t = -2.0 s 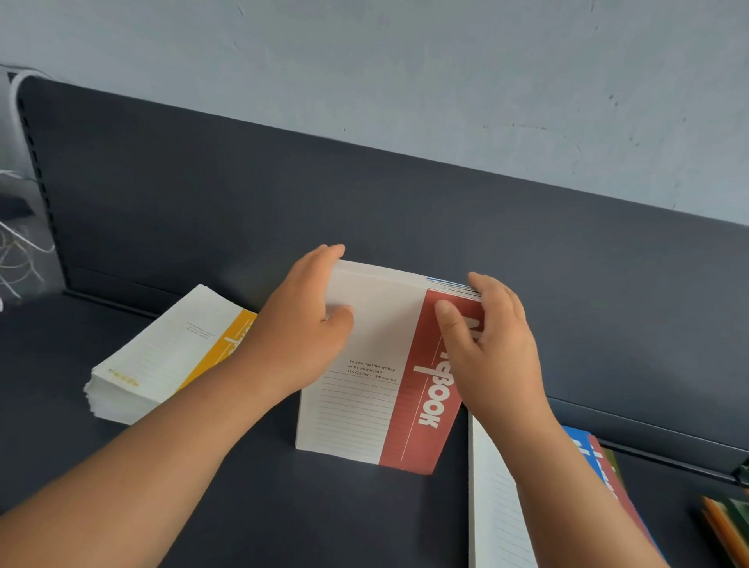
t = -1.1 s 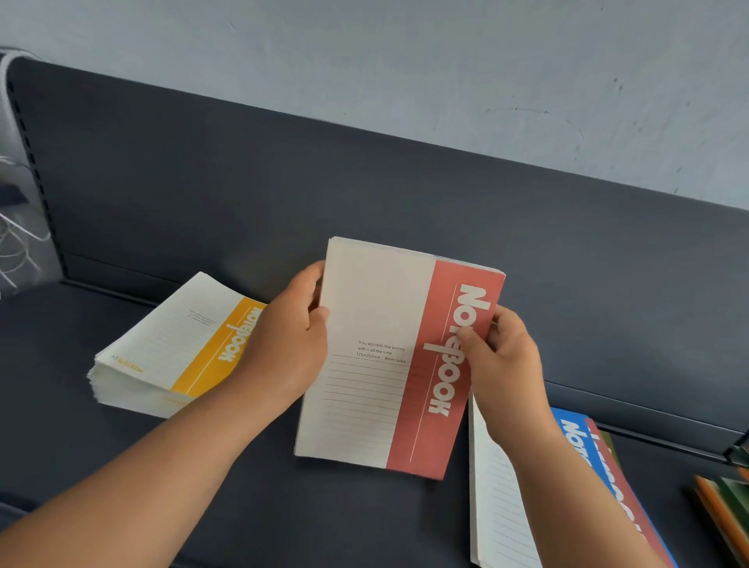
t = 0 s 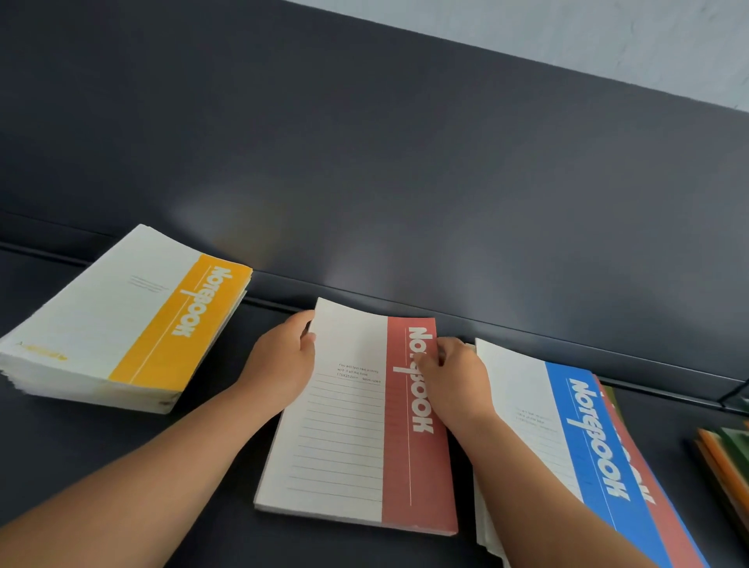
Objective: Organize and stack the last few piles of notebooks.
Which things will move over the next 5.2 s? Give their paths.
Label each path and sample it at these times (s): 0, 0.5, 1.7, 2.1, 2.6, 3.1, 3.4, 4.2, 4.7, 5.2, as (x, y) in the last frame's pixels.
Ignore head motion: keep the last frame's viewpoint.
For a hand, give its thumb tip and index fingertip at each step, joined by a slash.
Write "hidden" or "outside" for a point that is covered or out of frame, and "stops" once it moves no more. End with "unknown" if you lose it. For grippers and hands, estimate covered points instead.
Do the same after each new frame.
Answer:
stack of large notebooks with red-striped top cover: (365, 416) (365, 416) (412, 442) stops
stack of large notebooks with blue-striped top cover: (568, 451) (568, 451) (588, 485) (606, 496) (619, 501) (695, 483) outside outside outside outside
left hand: (309, 327)/(314, 306) (314, 326)/(309, 298) (536, 434)/(513, 400) (541, 435)/(529, 396) (545, 448)/(528, 377) (605, 446)/(594, 360) (628, 398)/(652, 312) (713, 367)/(736, 248) (743, 374)/(673, 281) (725, 359)/outside
right hand: (423, 351)/(421, 356) (414, 349)/(420, 350) (607, 452)/(621, 441) (619, 455)/(630, 447) (628, 476)/(636, 436) (698, 448)/(698, 443) outside outside outside outside

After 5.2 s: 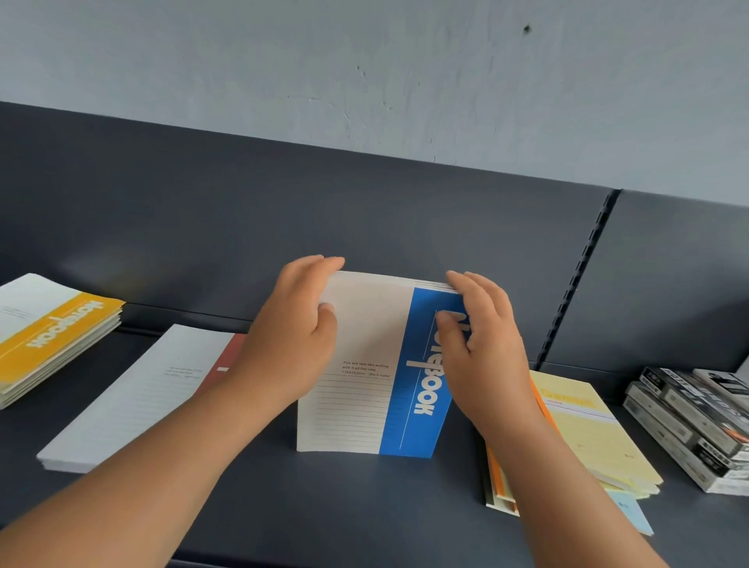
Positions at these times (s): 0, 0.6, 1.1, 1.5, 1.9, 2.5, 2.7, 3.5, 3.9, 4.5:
stack of large notebooks with blue-striped top cover: (377, 365) (378, 362) (360, 354) (255, 352) (202, 376) (201, 403) (202, 408) (193, 408) (189, 406) (165, 395)
left hand: (320, 300)/(344, 253) (318, 313)/(292, 246) (290, 310)/(304, 276) (182, 284)/(207, 271) (140, 292)/(161, 291) (166, 325)/(177, 329) (167, 332)/(180, 335) (160, 332)/(154, 313) (161, 343)/(167, 338) (90, 461)/(134, 352)
right hand: (447, 310)/(446, 269) (445, 329)/(465, 293) (432, 322)/(429, 302) (318, 288)/(313, 278) (255, 308)/(253, 307) (254, 340)/(253, 343) (258, 350)/(256, 351) (244, 351)/(242, 358) (216, 357)/(239, 360) (143, 412)/(217, 385)

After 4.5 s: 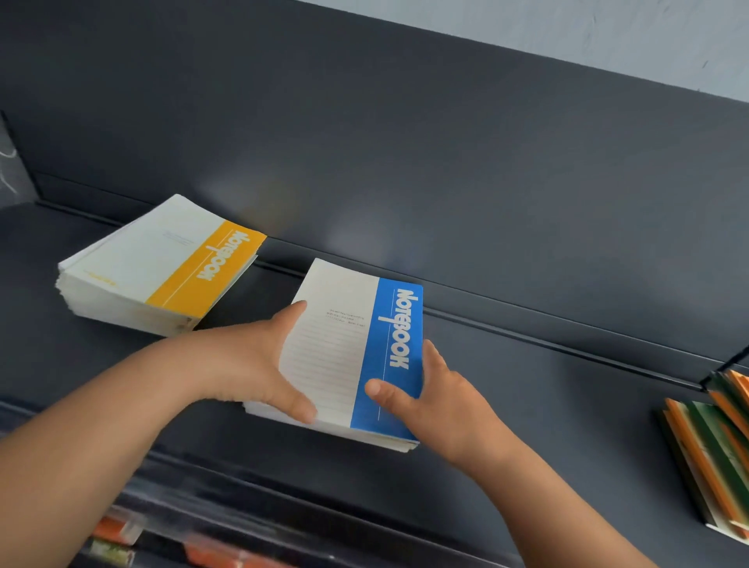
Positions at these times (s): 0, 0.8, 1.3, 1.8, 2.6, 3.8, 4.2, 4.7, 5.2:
stack of large notebooks with blue-striped top cover: (349, 351) (358, 341) (357, 339) (356, 336) (302, 323) stops
stack of small Gambit notebooks with yellow top cover: (734, 396) (734, 396) (734, 396) (734, 396) (734, 396) (682, 394) (606, 396) (606, 415) (608, 430)
left hand: (317, 424)/(317, 301) (293, 431)/(306, 308) (290, 427)/(303, 326) (371, 425)/(364, 301) outside/(745, 380) outside (675, 434)/(691, 380) (681, 420)/(661, 341) (688, 434)/(659, 373)
right hand: (362, 379)/(402, 348) (363, 433)/(423, 353) (367, 435)/(420, 355) (392, 437)/(441, 347) outside outside (702, 441)/(706, 395) (714, 423)/(699, 367) (706, 375)/(715, 413)

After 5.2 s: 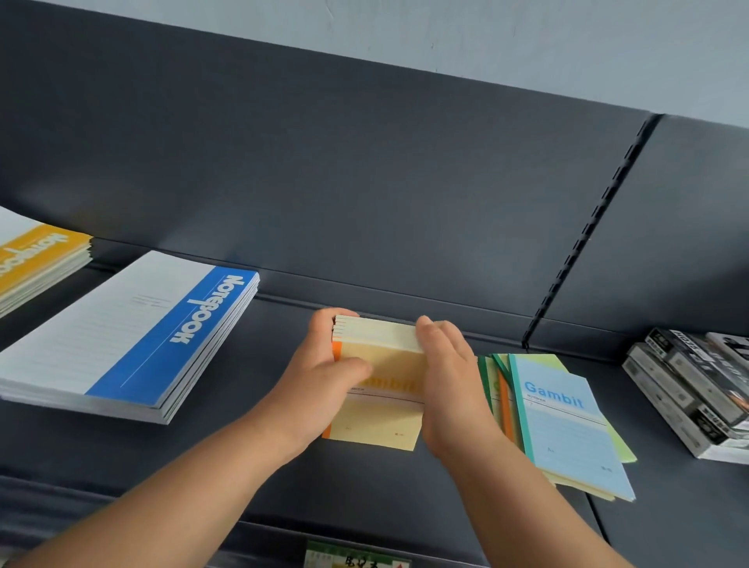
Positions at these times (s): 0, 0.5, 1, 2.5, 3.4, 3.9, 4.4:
stack of small Gambit notebooks with yellow top cover: (377, 384) (381, 378) (378, 361) (378, 360) (367, 358) stops
stack of small Gambit notebooks with light blue top cover: (562, 422) (562, 422) (562, 422) (562, 422) (540, 422) (533, 426) (547, 393)
left hand: (369, 368)/(369, 319) (366, 383)/(365, 341) (353, 345)/(353, 314) (371, 339)/(356, 334) (519, 378)/(477, 359) (523, 394)/(501, 380) (538, 379)/(530, 349)
right hand: (420, 318)/(420, 349) (419, 333)/(402, 330) (400, 358)/(419, 332) (392, 342)/(403, 351) (564, 393)/(573, 389) (554, 400)/(556, 380) (566, 387)/(562, 359)

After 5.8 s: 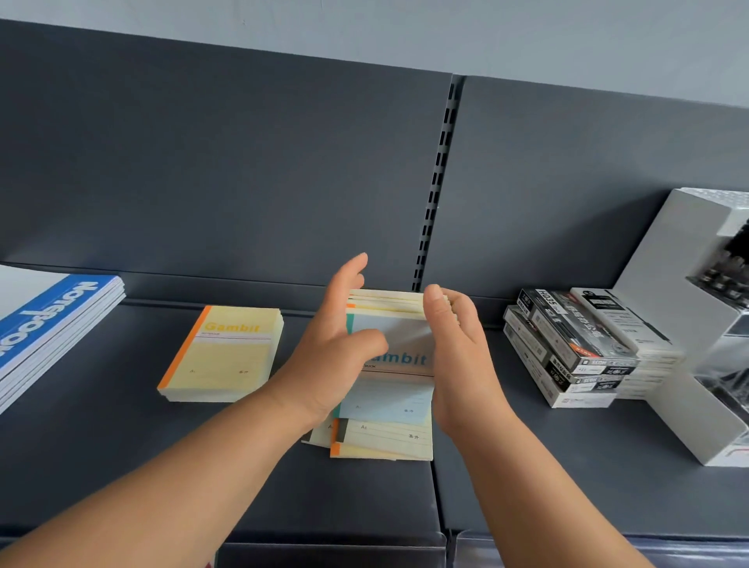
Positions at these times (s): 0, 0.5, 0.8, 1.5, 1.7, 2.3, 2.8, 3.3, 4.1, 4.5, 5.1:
stack of small Gambit notebooks with light blue top cover: (389, 361) (387, 363) (389, 362) (387, 356) (356, 333) (218, 322) (217, 327) (225, 330) stops
stack of small Gambit notebooks with cream top cover: (380, 439) (380, 439) (380, 439) (380, 439) (380, 439) (380, 439) (380, 439) (380, 439) (379, 401) (383, 396) (388, 346)
left hand: (384, 342)/(379, 252) (381, 299)/(394, 283) (374, 330)/(366, 299) (353, 362)/(374, 308) (321, 326)/(323, 273) (197, 298)/(183, 286) (195, 306)/(185, 298) (222, 295)/(197, 260) (366, 372)/(344, 353) (357, 389)/(362, 375) (357, 360)/(370, 314)
right hand: (427, 286)/(414, 298) (425, 285)/(410, 299) (442, 311)/(420, 297) (406, 378)/(398, 335) (377, 351)/(375, 314) (242, 319)/(244, 321) (242, 325)/(247, 335) (274, 308)/(283, 319) (392, 391)/(417, 353) (393, 390)/(411, 349) (414, 358)/(403, 329)

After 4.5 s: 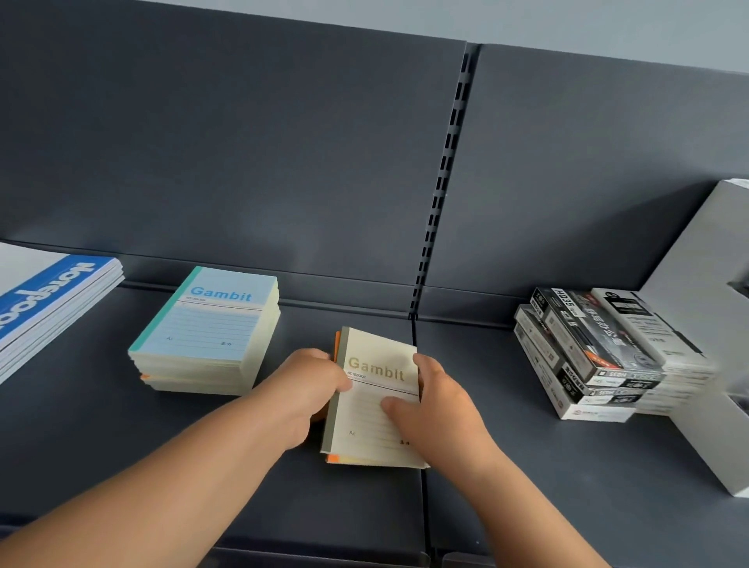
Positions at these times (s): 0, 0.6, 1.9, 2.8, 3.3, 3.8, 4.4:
stack of small Gambit notebooks with light blue top cover: (211, 320) (211, 320) (211, 320) (211, 320) (198, 371) (203, 370) (205, 369)
stack of small Gambit notebooks with cream top cover: (374, 398) (380, 345) (202, 305) (201, 304) (212, 306) stops
left hand: (348, 388)/(355, 373) (348, 359)/(364, 309) (172, 287)/(181, 272) (182, 355)/(171, 271) (166, 391)/(163, 369) (175, 372)/(186, 352) (174, 379)/(179, 368)
right hand: (386, 391)/(410, 348) (410, 358)/(399, 327) (247, 308)/(249, 303) (212, 356)/(236, 324) (221, 395)/(245, 365) (228, 374)/(249, 356) (233, 381)/(246, 359)

